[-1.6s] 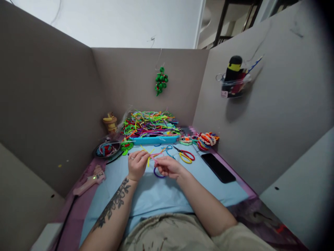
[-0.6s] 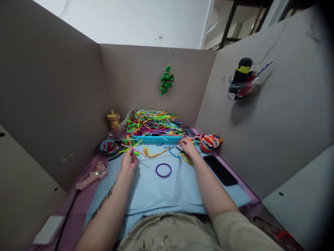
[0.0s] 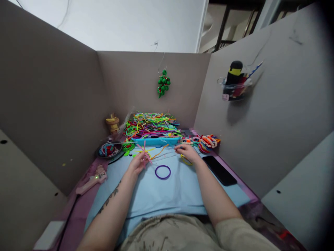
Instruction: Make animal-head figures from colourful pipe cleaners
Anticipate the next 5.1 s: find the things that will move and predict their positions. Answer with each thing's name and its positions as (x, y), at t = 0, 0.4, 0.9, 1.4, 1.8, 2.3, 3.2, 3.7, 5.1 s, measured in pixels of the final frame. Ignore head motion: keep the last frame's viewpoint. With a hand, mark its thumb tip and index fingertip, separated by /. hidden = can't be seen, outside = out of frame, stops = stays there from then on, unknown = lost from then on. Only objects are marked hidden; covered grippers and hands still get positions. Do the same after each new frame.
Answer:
pink and yellow pipe cleaner bundle: (145, 153) (139, 151) (150, 154) (155, 157) (153, 155) (149, 154) (148, 154) (149, 154) (156, 159)
left hand: (145, 151)/(146, 152) (141, 149)/(141, 150) (151, 154)/(151, 155) (156, 157)/(155, 157) (154, 156)/(153, 156) (150, 153)/(149, 156) (149, 153)/(149, 156) (150, 153)/(150, 156) (158, 159)/(156, 161)
right hand: (178, 150)/(175, 149) (192, 140)/(187, 136) (158, 161)/(159, 158) (158, 161)/(159, 161) (157, 161)/(155, 157) (167, 153)/(166, 154) (156, 167)/(155, 169) (156, 168)/(155, 169) (159, 160)/(157, 158)

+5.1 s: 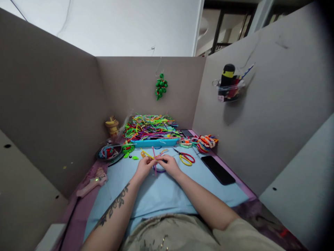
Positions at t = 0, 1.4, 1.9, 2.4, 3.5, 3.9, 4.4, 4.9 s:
pink and yellow pipe cleaner bundle: (155, 160) (157, 162) (143, 153) (150, 156) (157, 160) (157, 161) (158, 162) (155, 158)
left hand: (157, 160)/(155, 163) (159, 162)/(159, 164) (145, 153)/(145, 154) (150, 156)/(150, 159) (159, 160)/(158, 160) (159, 161)/(159, 162) (158, 161)/(159, 162) (156, 157)/(157, 157)
right hand: (158, 161)/(156, 159) (163, 154)/(162, 156) (160, 157)/(158, 158) (161, 157)/(159, 158) (164, 154)/(163, 154) (164, 154)/(163, 155) (164, 155)/(162, 155) (155, 159)/(155, 158)

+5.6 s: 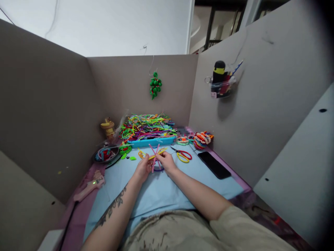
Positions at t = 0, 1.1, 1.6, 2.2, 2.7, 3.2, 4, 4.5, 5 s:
pink and yellow pipe cleaner bundle: (155, 155) (147, 155) (151, 158) (152, 159) (153, 158) (155, 165) (154, 159) (156, 157) (154, 160)
left hand: (149, 154)/(156, 156) (149, 155)/(149, 156) (152, 157)/(151, 157) (154, 159)/(153, 158) (153, 158)/(153, 160) (157, 166)/(157, 167) (154, 159)/(154, 159) (150, 156)/(149, 153) (154, 160)/(154, 163)
right hand: (157, 155)/(158, 157) (159, 155)/(158, 148) (154, 161)/(154, 161) (155, 160)/(154, 160) (154, 160)/(152, 160) (156, 166)/(152, 162) (156, 159)/(154, 160) (157, 157)/(156, 159) (155, 160)/(155, 161)

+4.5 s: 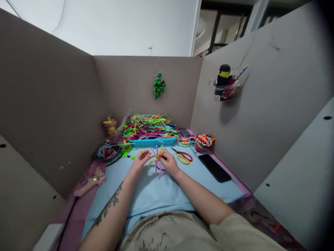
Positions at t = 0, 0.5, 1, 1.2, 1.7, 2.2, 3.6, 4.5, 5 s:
pink and yellow pipe cleaner bundle: (157, 157) (155, 159) (154, 158) (154, 159) (155, 163) (159, 164) (156, 161) stops
left hand: (151, 156)/(150, 153) (155, 160)/(154, 163) (155, 159)/(155, 160) (154, 158)/(155, 160) (156, 162)/(154, 166) (158, 165)/(158, 166) (154, 161)/(157, 158) (154, 164)/(152, 167) (153, 159)/(154, 157)
right hand: (158, 157)/(157, 158) (156, 159)/(155, 161) (158, 160)/(155, 159) (158, 160)/(155, 160) (156, 162)/(156, 160) (159, 163)/(158, 166) (158, 160)/(157, 162) (157, 165)/(156, 167) (157, 160)/(157, 162)

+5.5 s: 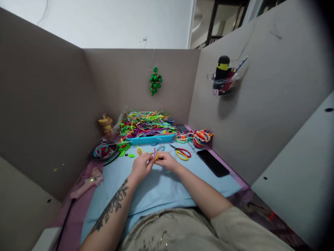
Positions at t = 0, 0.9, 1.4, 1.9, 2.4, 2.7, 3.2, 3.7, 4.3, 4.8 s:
pink and yellow pipe cleaner bundle: (154, 158) (156, 151) (155, 153) (152, 151) (152, 151) (154, 153) stops
left hand: (154, 160)/(154, 163) (153, 156)/(154, 151) (149, 155)/(149, 154) (144, 152)/(143, 151) (142, 152)/(141, 151) (148, 157)/(149, 153) (154, 159)/(155, 161) (155, 160)/(157, 161) (154, 159)/(156, 160) (150, 155)/(153, 156)
right hand: (154, 162)/(154, 164) (159, 152)/(158, 152) (163, 149)/(163, 151) (164, 149)/(164, 148) (164, 148)/(163, 148) (161, 151)/(160, 151) (154, 157)/(153, 156) (154, 156)/(151, 158) (155, 156)/(152, 156) (158, 155)/(157, 155)

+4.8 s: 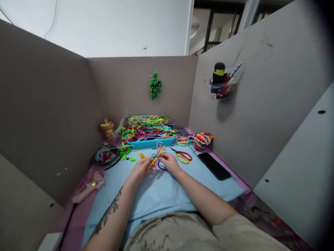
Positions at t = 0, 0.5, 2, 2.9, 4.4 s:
pink and yellow pipe cleaner bundle: (157, 158) (157, 159) (153, 169) (153, 170) (159, 157)
left hand: (151, 158)/(154, 160) (157, 163)/(158, 165) (146, 157)/(148, 159) (145, 156)/(146, 159) (163, 172)/(160, 170)
right hand: (159, 158)/(158, 158) (159, 158)/(157, 159) (155, 168)/(154, 170) (155, 169)/(154, 172) (160, 156)/(160, 156)

